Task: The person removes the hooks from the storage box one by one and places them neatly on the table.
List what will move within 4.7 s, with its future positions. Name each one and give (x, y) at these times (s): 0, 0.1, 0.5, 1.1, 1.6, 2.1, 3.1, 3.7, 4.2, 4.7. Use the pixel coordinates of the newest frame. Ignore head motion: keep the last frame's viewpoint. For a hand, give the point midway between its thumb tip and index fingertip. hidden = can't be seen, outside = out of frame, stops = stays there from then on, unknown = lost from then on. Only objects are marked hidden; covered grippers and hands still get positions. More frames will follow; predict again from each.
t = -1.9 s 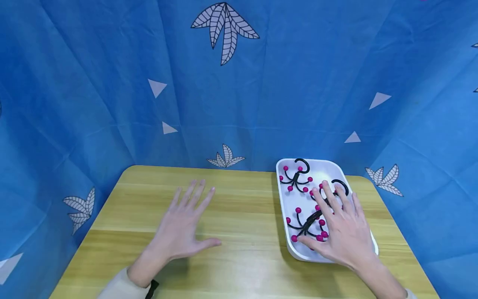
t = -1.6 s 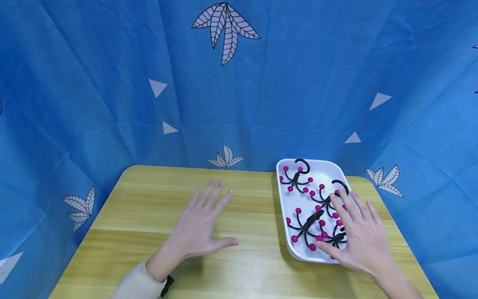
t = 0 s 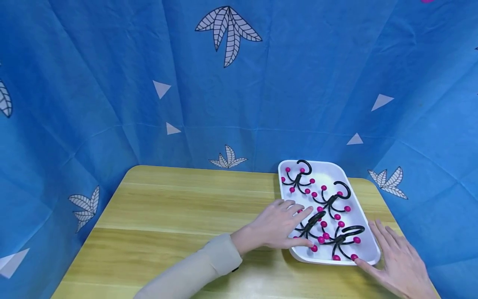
black hook with pink balls: (308, 228) (308, 228) (308, 228) (308, 228) (308, 231) (307, 228) (307, 214) (298, 199) (282, 189) (266, 187)
left hand: (313, 225) (315, 224) (317, 220) (322, 215) (320, 212) (318, 210) (317, 196) (307, 181) (289, 171) (272, 169)

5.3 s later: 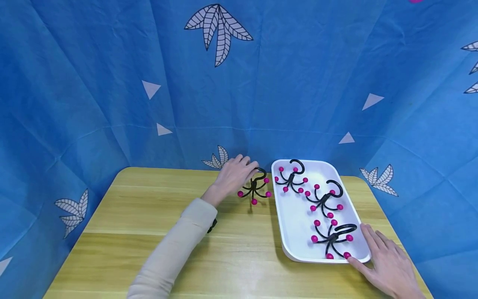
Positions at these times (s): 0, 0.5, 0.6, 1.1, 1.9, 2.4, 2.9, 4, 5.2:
left hand: (258, 169) (259, 170) (258, 170) (257, 170) (256, 169) (264, 171) (287, 180) (351, 216) (349, 223)

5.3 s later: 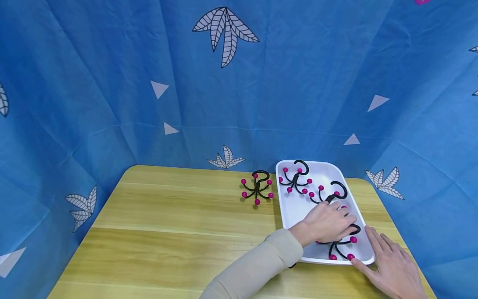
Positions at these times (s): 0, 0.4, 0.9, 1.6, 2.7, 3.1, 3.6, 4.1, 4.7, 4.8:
black hook with pink balls: (336, 241) (335, 240) (333, 237) (325, 230) (303, 214) (292, 211) (276, 212) (263, 219) (258, 224) (257, 224)
left hand: (353, 225) (353, 226) (351, 223) (341, 213) (314, 197) (303, 194) (283, 195) (271, 202) (266, 207) (264, 208)

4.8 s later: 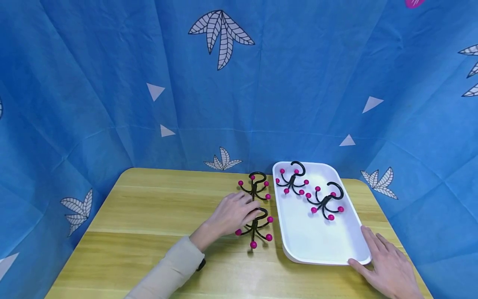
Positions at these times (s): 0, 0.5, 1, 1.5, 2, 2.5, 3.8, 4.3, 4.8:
left hand: (261, 209) (260, 210) (261, 209) (263, 210) (265, 207) (292, 207) (348, 198) (349, 192) (345, 188)

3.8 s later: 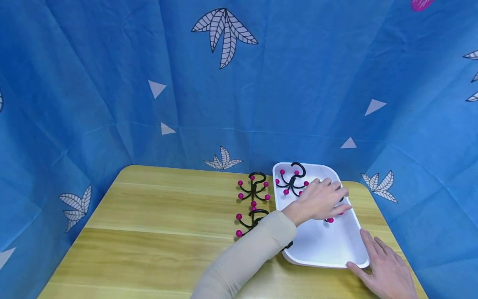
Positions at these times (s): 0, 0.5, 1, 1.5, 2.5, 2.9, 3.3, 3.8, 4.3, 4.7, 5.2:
black hook with pink balls: (325, 203) (325, 203) (325, 203) (324, 204) (322, 208) (323, 210) (322, 210) (326, 210) (322, 207) (315, 204) (301, 196)
left hand: (348, 200) (349, 194) (345, 191) (341, 190) (338, 192) (337, 193) (338, 192) (342, 190) (339, 186) (330, 182) (313, 175)

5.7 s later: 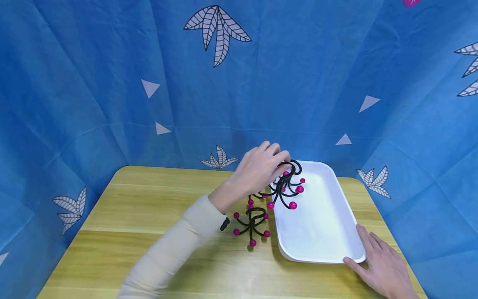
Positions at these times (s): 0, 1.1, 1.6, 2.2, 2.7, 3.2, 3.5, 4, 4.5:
black hook with pink balls: (281, 186) (228, 175) (219, 180) (214, 183) stops
left hand: (289, 165) (234, 154) (224, 160) (218, 165) (219, 167) (219, 167) (220, 167) (220, 167) (231, 162)

